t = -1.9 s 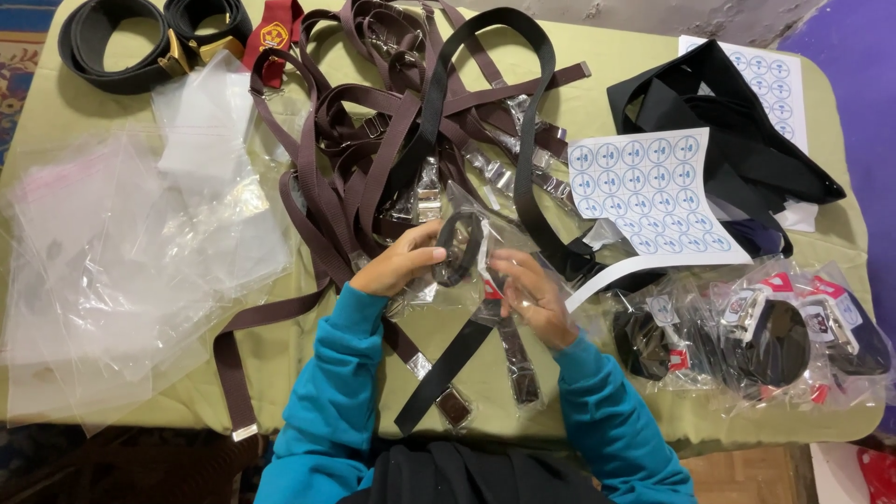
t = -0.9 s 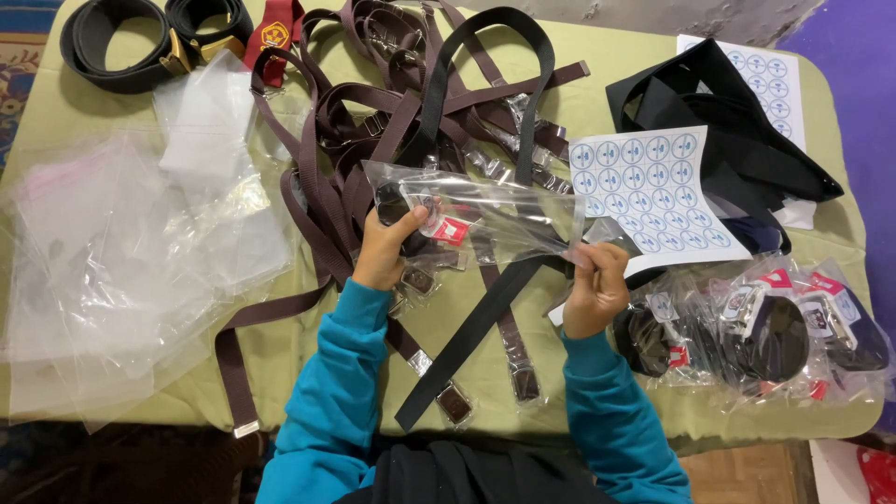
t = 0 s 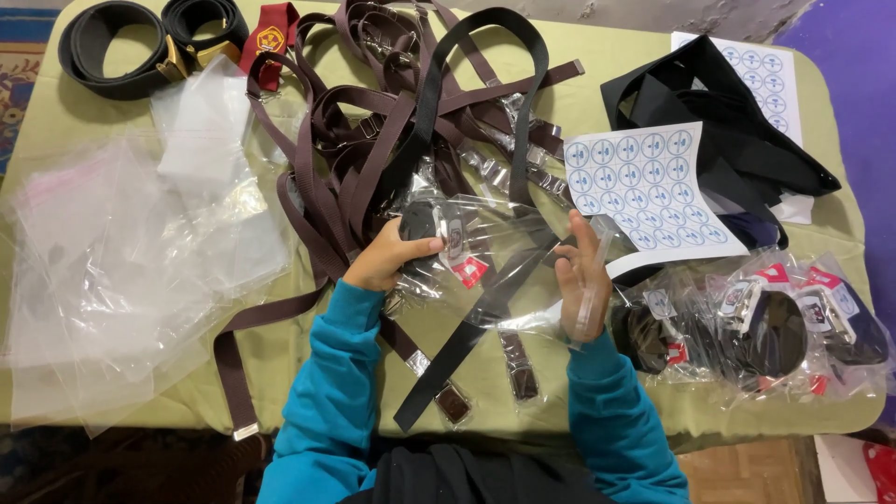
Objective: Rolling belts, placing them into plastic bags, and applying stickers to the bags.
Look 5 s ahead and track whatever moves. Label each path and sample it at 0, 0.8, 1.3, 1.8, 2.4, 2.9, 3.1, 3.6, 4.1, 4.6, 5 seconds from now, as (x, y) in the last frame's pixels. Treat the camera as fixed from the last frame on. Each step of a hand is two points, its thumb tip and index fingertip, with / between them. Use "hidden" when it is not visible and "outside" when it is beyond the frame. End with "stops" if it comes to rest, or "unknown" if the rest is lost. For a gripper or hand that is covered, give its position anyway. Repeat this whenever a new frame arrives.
clear plastic bag with rolled black belt: (469, 249) (474, 222) (515, 242) (493, 258) (459, 200) (455, 191) (437, 126) stops
sheet of round blue stickers: (644, 192) (644, 192) (644, 192) (644, 192) (644, 192) (645, 189) (635, 179) (517, 176) (473, 156) (463, 152) (471, 144)
black-handled scissors: hidden hidden hidden hidden hidden hidden hidden (594, 268) (576, 261) (575, 270) (583, 315)
left hand: (454, 239)/(441, 232) (453, 220)/(442, 213) (472, 253)/(468, 195) (472, 268)/(465, 245) (430, 215)/(423, 226) (430, 222)/(426, 197) (459, 237)/(451, 213) (515, 292)/(480, 210) (467, 232)/(454, 220) (488, 231)/(463, 226) (461, 234)/(444, 214)
right hand: (560, 261)/(579, 218) (483, 307)/(509, 241) (546, 261)/(539, 253) (523, 260)/(544, 229) (576, 246)/(596, 229) (587, 258)/(610, 238) (587, 255)/(621, 229) (539, 263)/(527, 245) (598, 266)/(582, 251) (583, 282)/(585, 258) (593, 336)/(598, 312)

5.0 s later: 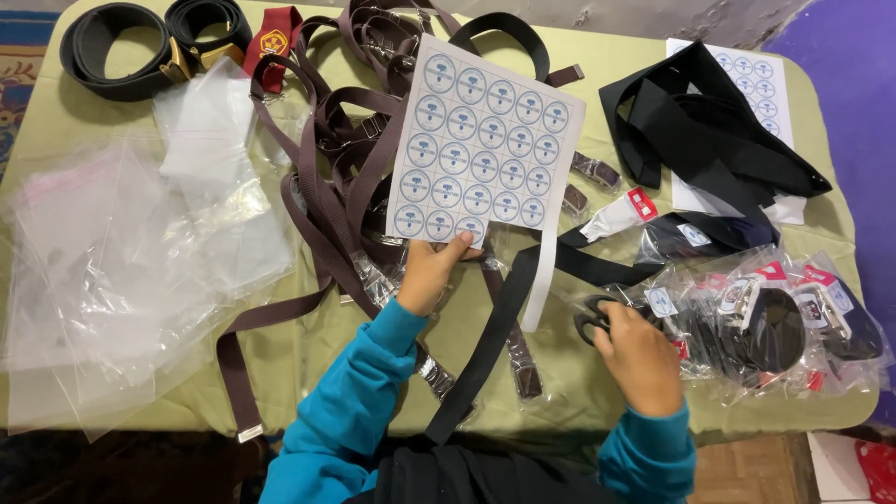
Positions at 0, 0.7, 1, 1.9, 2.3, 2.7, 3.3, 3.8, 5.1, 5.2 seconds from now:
sheet of round blue stickers: (480, 147) (503, 181) (503, 191) (505, 192) (505, 192) (517, 201) (518, 196) stops
black-handled scissors: (588, 316) (537, 287) (530, 288) (524, 293) stops
left hand: (469, 236)/(451, 217) (473, 252)/(467, 240) (468, 263)/(465, 258) (468, 272)/(470, 268) (464, 269)/(466, 270) (479, 268)/(481, 261) (479, 264)/(479, 257) (480, 263)/(482, 252) (481, 250)/(487, 246) (481, 247)/(487, 244)
right hand: (598, 336)/(603, 313) (534, 296)/(530, 309) (528, 300)/(530, 305) (524, 298)/(521, 309) (523, 298)/(522, 310) (516, 305)/(517, 310) (518, 297)/(513, 308) (516, 298)/(513, 310) (519, 305)/(512, 308) (518, 306)/(513, 310)

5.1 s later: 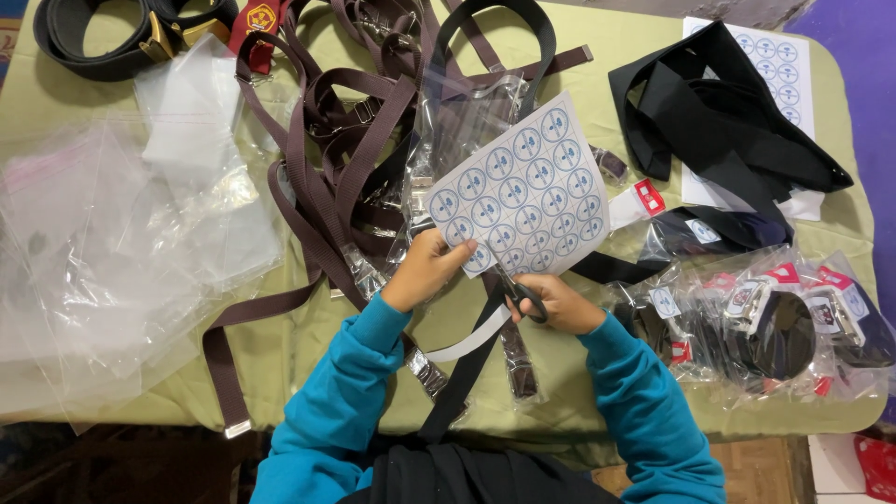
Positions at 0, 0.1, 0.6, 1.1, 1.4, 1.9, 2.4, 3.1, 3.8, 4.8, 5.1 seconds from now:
sheet of round blue stickers: (521, 193) (520, 192) (525, 196) (523, 195) (528, 200) (515, 199) (482, 137) (462, 159) (462, 160) (457, 164) (453, 165)
left hand: (475, 244)/(481, 240) (475, 241)/(482, 238) (478, 244)/(485, 242) (476, 245)/(483, 241) (475, 253)/(478, 249) (474, 236)/(461, 268) (468, 225)/(466, 244) (484, 234)/(474, 245) (480, 235)/(481, 263) (508, 239)/(492, 233) (510, 243)/(490, 229)
right hand: (513, 302)/(507, 304) (512, 304)/(508, 306) (513, 307)/(503, 308) (508, 303)/(509, 306) (506, 304)/(509, 308) (506, 305)/(509, 309) (501, 320)/(507, 310) (500, 309)/(505, 301) (502, 302)/(504, 302) (519, 296)/(515, 307) (519, 295)/(517, 306)

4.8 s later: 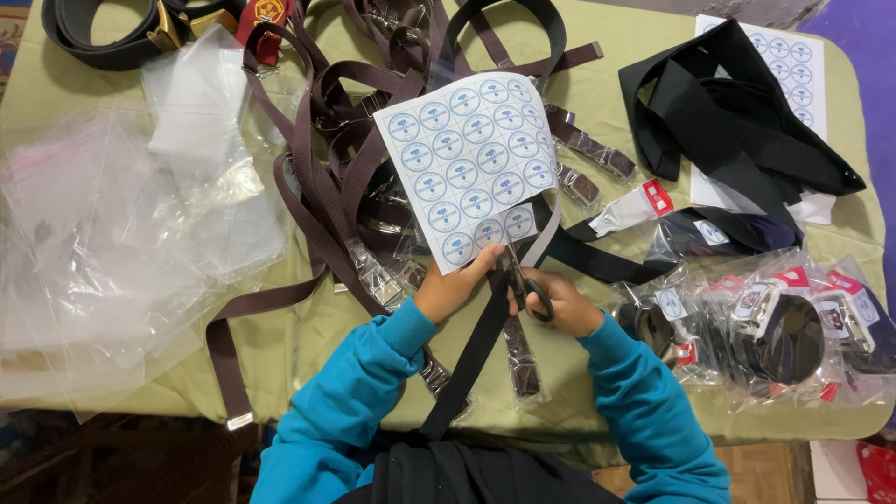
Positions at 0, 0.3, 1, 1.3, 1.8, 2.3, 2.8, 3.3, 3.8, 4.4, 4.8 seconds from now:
sheet of round blue stickers: (465, 161) (461, 162) (461, 161) (460, 162) (460, 161) (470, 162) (469, 163) (482, 163) stops

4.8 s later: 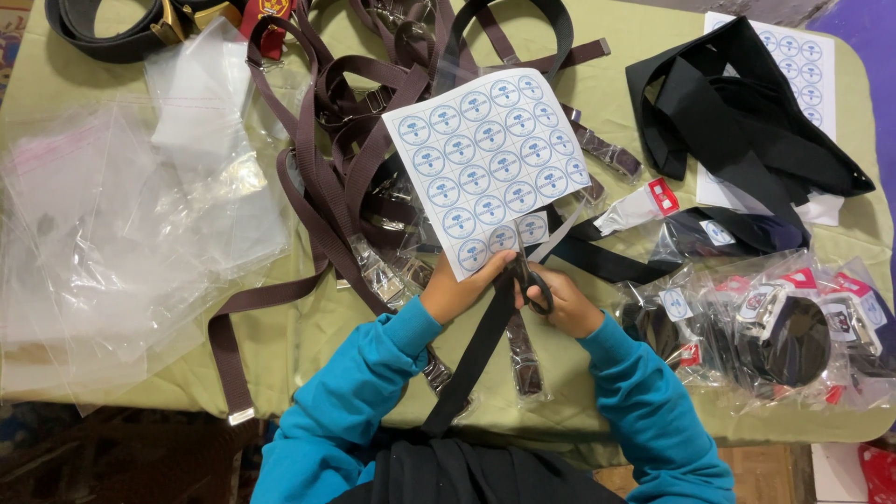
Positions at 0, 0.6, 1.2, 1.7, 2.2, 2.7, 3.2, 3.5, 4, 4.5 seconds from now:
black-handled scissors: (526, 273) (532, 281) (527, 289) (527, 291) (525, 292) (523, 292) stops
single cut-out sticker: hidden (530, 230) (516, 244) (512, 248) stops
left hand: (516, 248)/(494, 222) (525, 260)/(503, 262) (522, 279)/(508, 255) (521, 266)/(507, 253) (527, 267)/(506, 245) (527, 257)/(512, 241) (517, 249)/(508, 238) (526, 246)/(505, 233) (523, 247)/(507, 235) (518, 250)/(510, 235)
right hand: (523, 284)/(515, 295) (520, 290)/(515, 301) (510, 298)/(520, 297) (510, 300)/(517, 296) stops

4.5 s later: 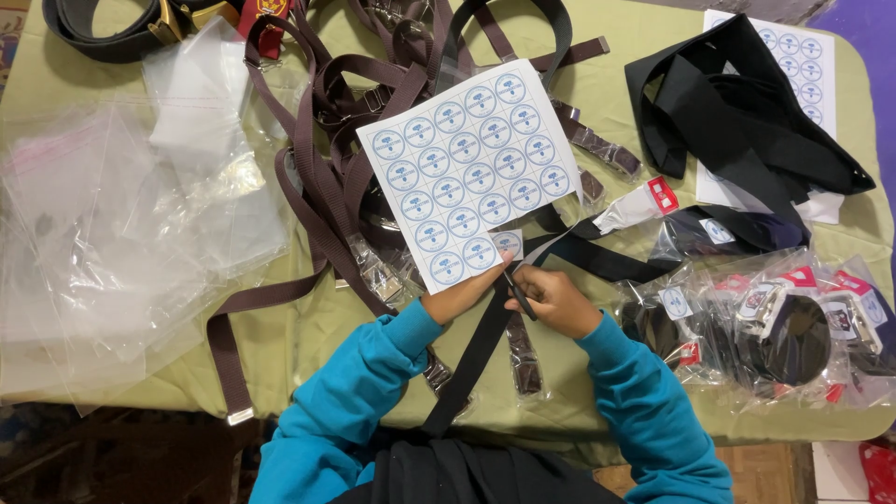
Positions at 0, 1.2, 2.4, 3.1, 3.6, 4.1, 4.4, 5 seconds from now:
clear plastic bag with rolled black belt: hidden hidden hidden (484, 208) (484, 208) (484, 208) (463, 202) (471, 205)
sheet of round blue stickers: (468, 164) (468, 165) (466, 165) (445, 143) (437, 123) (437, 123) (437, 123) (418, 125)
black-handled scissors: (518, 294) (517, 295) (517, 296) (517, 269) (509, 279) stops
single cut-out sticker: (507, 245) (508, 246) (507, 247) (474, 211) (529, 270) (515, 271) stops
left hand: (517, 249)/(509, 234) (506, 253)/(509, 239) (510, 251)/(502, 239) (472, 219)/(472, 222) (518, 268)/(505, 272) (488, 252)/(467, 206) (456, 213)/(429, 181) (464, 237)/(432, 223)
right hand: (505, 304)/(511, 294) (505, 304)/(512, 293) (503, 306)/(510, 293) (530, 273)/(536, 255) (539, 274)/(534, 251) (526, 265)/(524, 264) (533, 253)/(529, 255) (531, 258)/(530, 262)

